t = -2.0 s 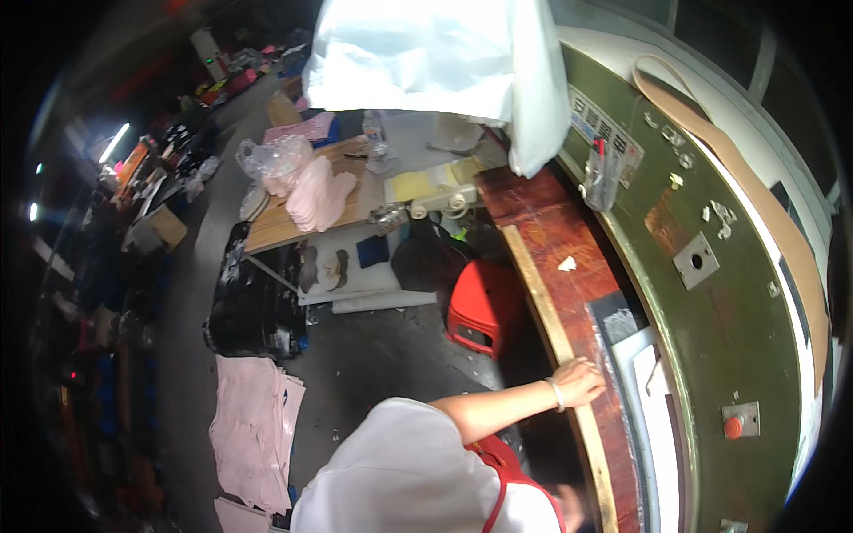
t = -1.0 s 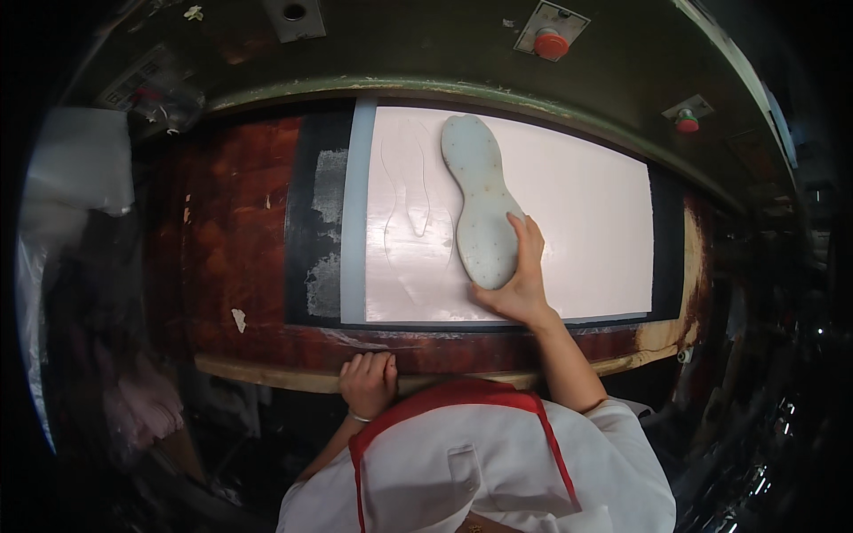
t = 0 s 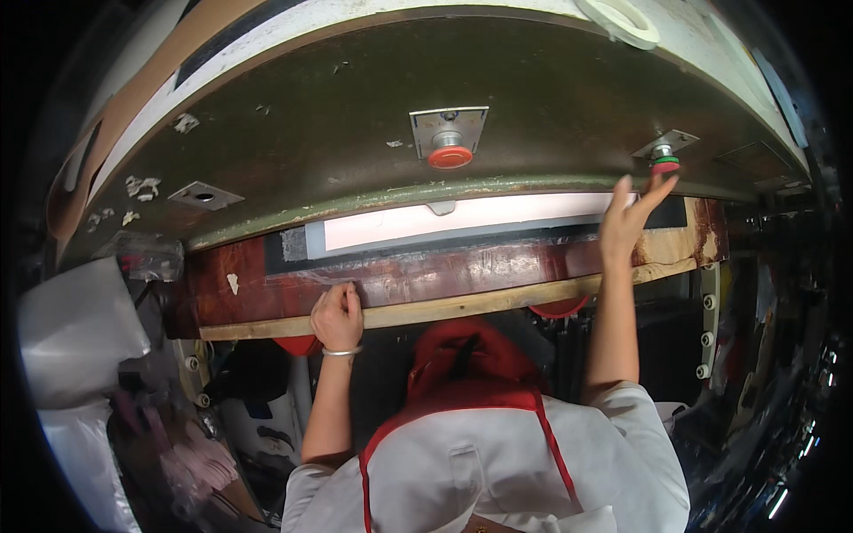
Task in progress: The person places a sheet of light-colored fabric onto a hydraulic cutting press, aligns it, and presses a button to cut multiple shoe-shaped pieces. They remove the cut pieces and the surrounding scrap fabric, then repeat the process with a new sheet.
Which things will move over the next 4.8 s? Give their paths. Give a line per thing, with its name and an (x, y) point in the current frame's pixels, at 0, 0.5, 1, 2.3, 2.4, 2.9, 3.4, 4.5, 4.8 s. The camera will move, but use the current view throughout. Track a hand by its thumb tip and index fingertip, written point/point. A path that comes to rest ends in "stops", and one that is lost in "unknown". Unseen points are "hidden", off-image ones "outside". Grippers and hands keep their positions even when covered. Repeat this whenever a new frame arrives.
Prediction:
pale sole-shaped cutting die: (441, 207) (441, 207) (445, 274) hidden hidden (488, 160) (453, 176) (521, 139) (521, 139)
red-brown wooden sliding press table with cutting mats: (460, 260) (454, 282) (457, 321) (461, 253) (444, 219) (533, 219) (462, 244) (438, 264) (428, 226)
left hand: (351, 289)/(350, 293) (359, 331)/(358, 336) (387, 414)/(386, 414) (313, 291)/(313, 287) (290, 266)/(290, 264) (286, 273)/(287, 272) (328, 359)/(327, 361) (292, 335)/(292, 339) (260, 267)/(260, 275)
right hand: (613, 184)/(668, 182) (536, 296)/(536, 297) (440, 355)/(463, 310) (587, 128)/(679, 139) (557, 120)/(648, 123) (509, 273)/(515, 281) (435, 256)/(469, 189) (623, 68)/(695, 80) (606, 65)/(690, 81)

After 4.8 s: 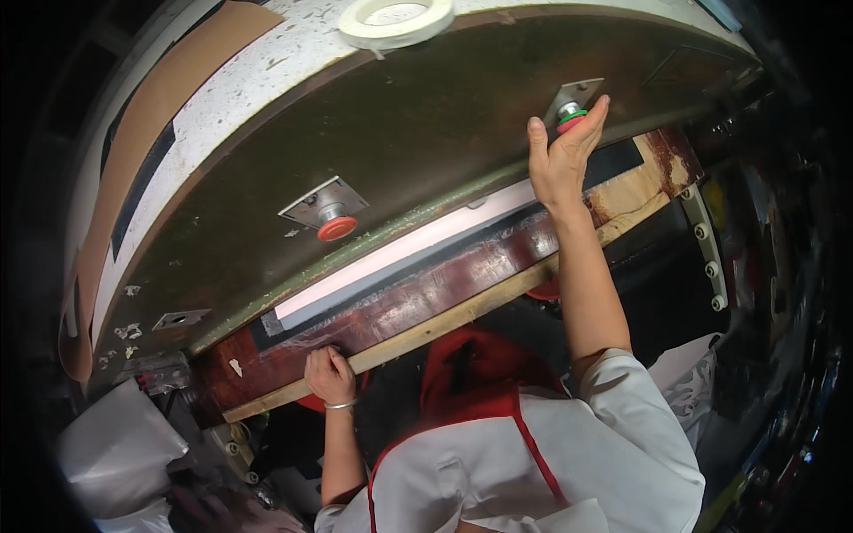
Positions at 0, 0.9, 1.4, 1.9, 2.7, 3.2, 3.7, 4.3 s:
pale sole-shaped cutting die: (477, 203) (479, 217) (559, 245) (541, 204) (537, 177) (533, 159) (542, 197) (664, 245)
light pink fabric sheet: (420, 240) (420, 240) (420, 240) (420, 240) (420, 240) (420, 240) (432, 240) (475, 277)
red-brown wooden sliding press table with cutting mats: (440, 273) (435, 270) (440, 288) (455, 257) (464, 172) (451, 179) (442, 265) (442, 265)
left hand: (336, 352)/(337, 356) (378, 411)/(381, 413) (408, 443)/(406, 442) (376, 423)/(373, 424) (301, 319)/(300, 316) (343, 347)/(338, 346) (396, 346)/(376, 331) (455, 359)/(442, 346)
right hand: (528, 126)/(600, 102) (488, 272)/(505, 218) (561, 320)/(589, 272) (532, 244)/(584, 185) (499, 221)/(518, 187) (507, 268)/(517, 253) (534, 264)/(556, 210) (632, 283)/(660, 256)

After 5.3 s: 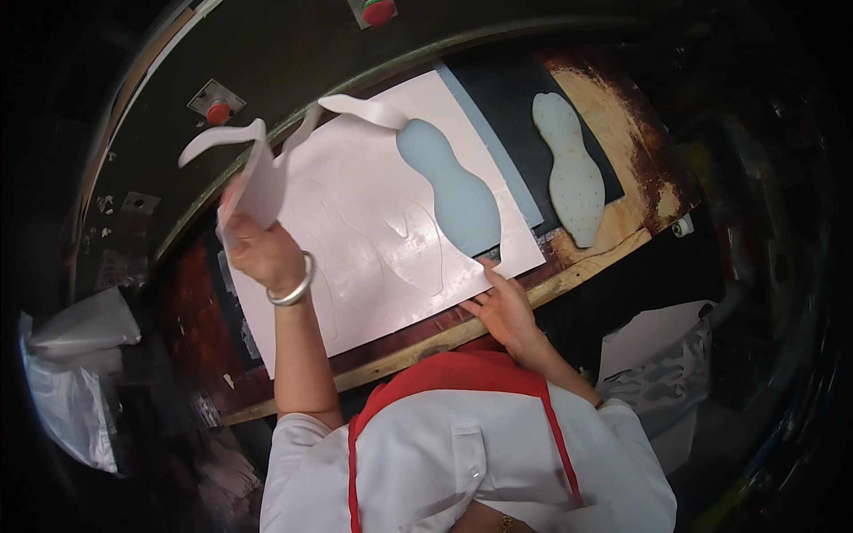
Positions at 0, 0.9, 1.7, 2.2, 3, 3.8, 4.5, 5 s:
light pink fabric sheet: (380, 227) (359, 235) (352, 234) (365, 238) (345, 248) (359, 250) (345, 269) (371, 257)
bunch of pink cut shoe pieces: (260, 180) (332, 248) (315, 266) (192, 234) (271, 300) (137, 296) (235, 327) (125, 391)
left hand: (249, 220)/(255, 181) (282, 236)/(291, 244) (382, 318)/(365, 288) (168, 247)/(183, 237) (348, 333)/(336, 313) (140, 308)/(142, 300) (274, 332)/(270, 319) (113, 429)/(111, 417)
right hand: (489, 268)/(475, 258) (437, 299)/(421, 291) (397, 315)/(379, 301) (420, 301)/(396, 296) (367, 344)/(361, 326) (364, 327)/(354, 318) (330, 362)/(320, 349) (398, 380)/(396, 366)

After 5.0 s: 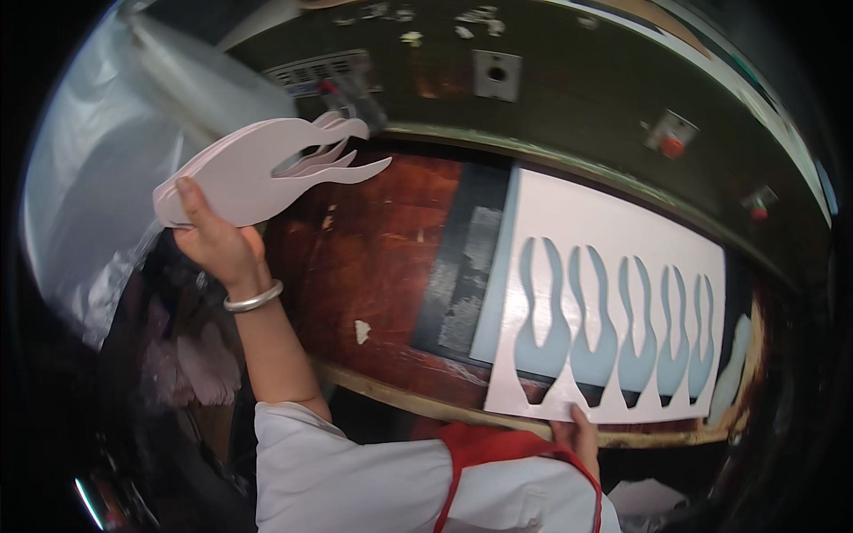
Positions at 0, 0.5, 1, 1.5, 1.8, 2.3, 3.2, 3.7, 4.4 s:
pale sole-shaped cutting die: (730, 373) (730, 373) (730, 373) (729, 408) (726, 413) (731, 426) (544, 365) hidden hidden
light pink fabric sheet: (610, 300) (612, 313) (630, 345) (607, 340) (596, 330) (589, 368) (598, 427) (597, 430) (648, 314)
red-brown wooden sliding press table with cutting mats: (533, 300) (533, 300) (533, 300) (533, 300) (533, 300) (533, 300) (514, 403) (532, 450) (588, 348)
bunch of pink cut shoe pieces: (260, 171) (380, 294) (368, 373) (368, 373) (368, 373) (368, 373) (368, 373) (368, 373) hidden
left hand: (187, 189)/(198, 173) (407, 336)/(419, 325) (447, 381)/(432, 356) (465, 357)/(459, 340) (440, 342)/(434, 326) (455, 376)/(447, 353) (477, 427)/(474, 402) (454, 461)/(441, 463) (465, 320)/(455, 321)
right hand: (574, 406)/(570, 393) (697, 424)/(691, 416) (656, 486)/(655, 474) (684, 431)/(713, 420) (677, 437)/(714, 420) (677, 464)/(712, 438) (516, 409)/(566, 361) (748, 314)/(783, 320) (720, 336)/(717, 345)

